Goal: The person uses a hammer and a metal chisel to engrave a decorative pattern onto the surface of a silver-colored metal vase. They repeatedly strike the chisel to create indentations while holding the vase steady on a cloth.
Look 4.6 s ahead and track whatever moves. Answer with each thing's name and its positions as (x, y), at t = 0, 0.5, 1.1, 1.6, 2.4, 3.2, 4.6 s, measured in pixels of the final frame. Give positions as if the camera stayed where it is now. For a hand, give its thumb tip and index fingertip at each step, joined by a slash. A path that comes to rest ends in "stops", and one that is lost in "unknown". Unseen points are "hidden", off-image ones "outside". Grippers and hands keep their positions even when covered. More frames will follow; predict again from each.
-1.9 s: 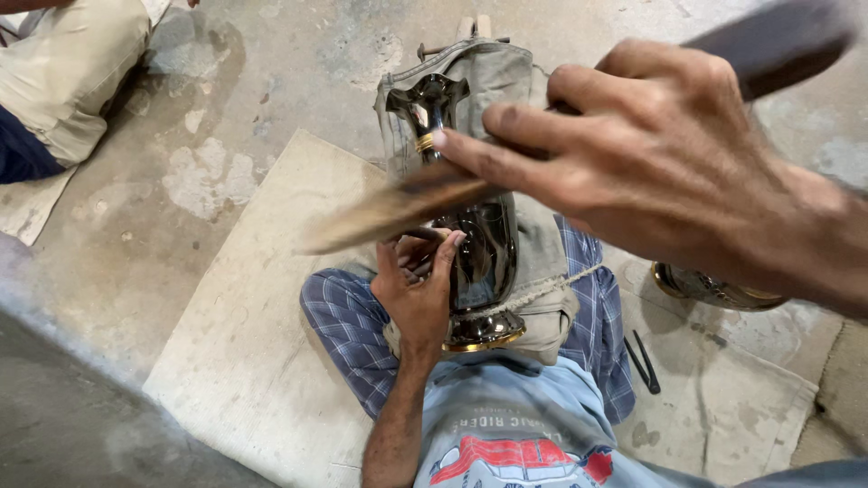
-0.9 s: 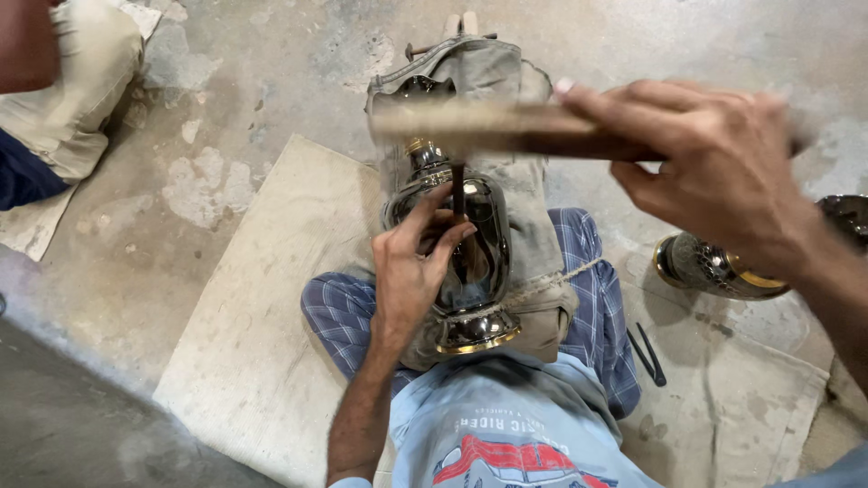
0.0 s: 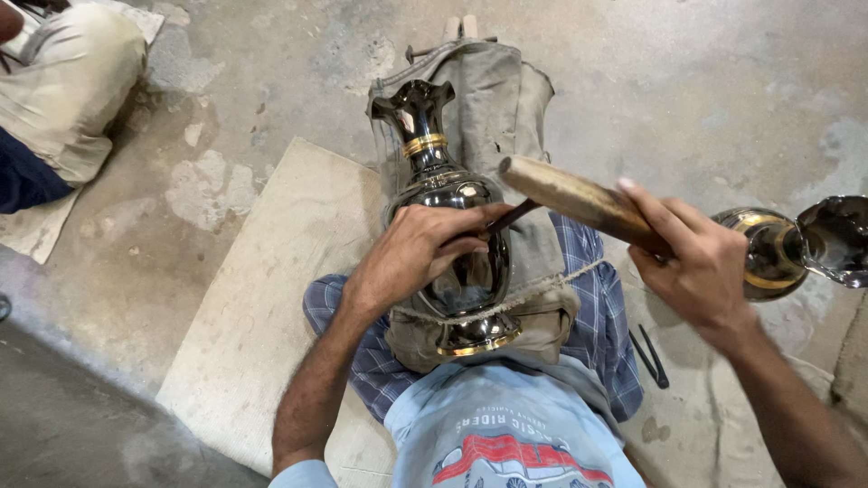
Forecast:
wooden stick hammer: (610, 213) (612, 243) (628, 234) (618, 239) (582, 228) (615, 225) (554, 105)
dark metal chisel: (505, 220) (505, 220) (512, 226) (491, 213) (492, 217) (490, 230) (431, 205)
left hand: (487, 249)/(509, 201) (485, 249)/(515, 200) (476, 253)/(516, 220) (473, 240)/(502, 200) (469, 241)/(497, 202) (475, 249)/(505, 224) (453, 232)/(427, 197)
right hand: (636, 241)/(635, 191) (620, 270)/(630, 224) (638, 250)/(653, 218) (634, 272)/(640, 228) (603, 270)/(609, 218) (631, 230)/(640, 199) (552, 97)/(480, 80)

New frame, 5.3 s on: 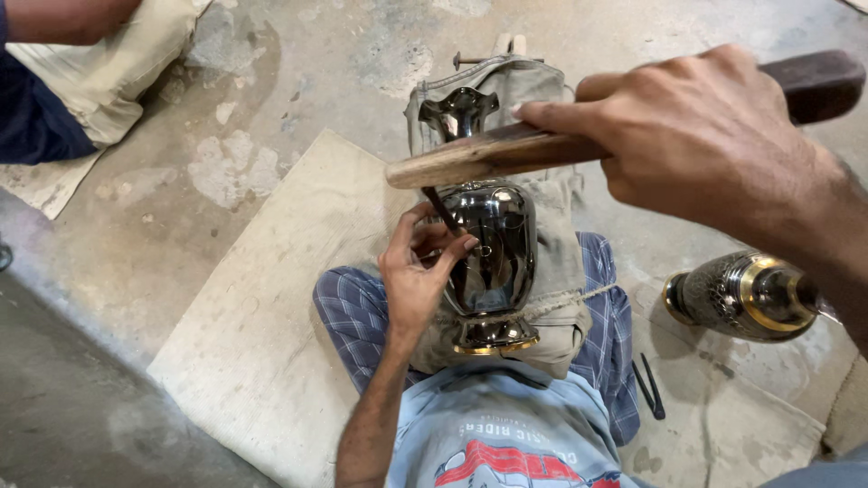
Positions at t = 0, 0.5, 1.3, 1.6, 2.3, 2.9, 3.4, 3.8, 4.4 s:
wooden stick hammer: (624, 131) (604, 140) (670, 226) (639, 266) (610, 258) (642, 253) (645, 227) (647, 207) (627, 177)
dark metal chisel: (445, 214) (486, 216) (518, 237) (521, 259) (512, 203) (515, 223) (510, 216) (504, 208) (420, 207)
left hand: (469, 241)/(438, 207) (486, 248)/(480, 197) (496, 263)/(522, 222) (488, 273)/(533, 248) (491, 229)/(522, 189) (486, 238)/(527, 210) (485, 236)/(518, 204) (477, 233)/(502, 200) (453, 216)/(417, 195)
right hand: (626, 126)/(555, 113) (641, 191)/(617, 120) (654, 248)/(664, 212) (656, 263)/(654, 243) (622, 296)/(623, 246) (654, 264)/(667, 232) (656, 239)/(678, 199) (655, 228)/(654, 183) (632, 183)/(578, 155)

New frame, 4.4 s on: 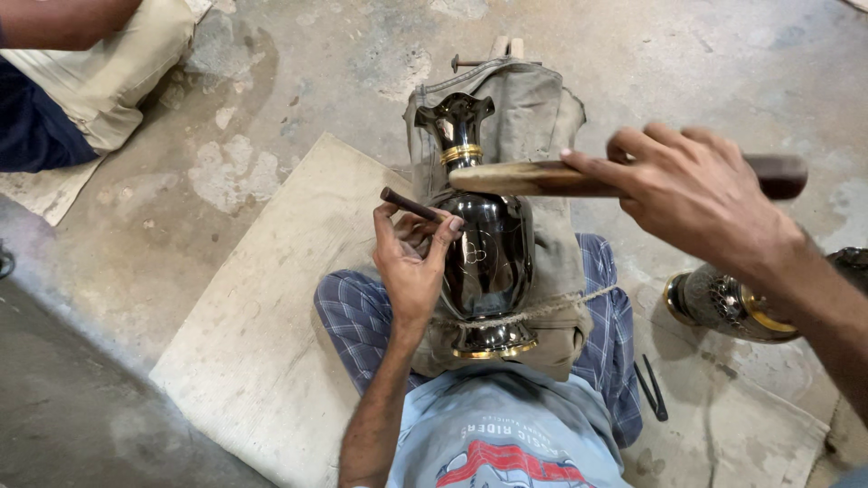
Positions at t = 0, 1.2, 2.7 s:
wooden stick hammer: (627, 178) (493, 109) (576, 110)
dark metal chisel: (419, 210) (421, 214) (452, 194)
left hand: (452, 219)/(416, 198) (455, 222)/(420, 204) (467, 220)/(449, 181)
right hand: (631, 184)/(576, 156) (495, 105)/(425, 84) (593, 127)/(530, 98)

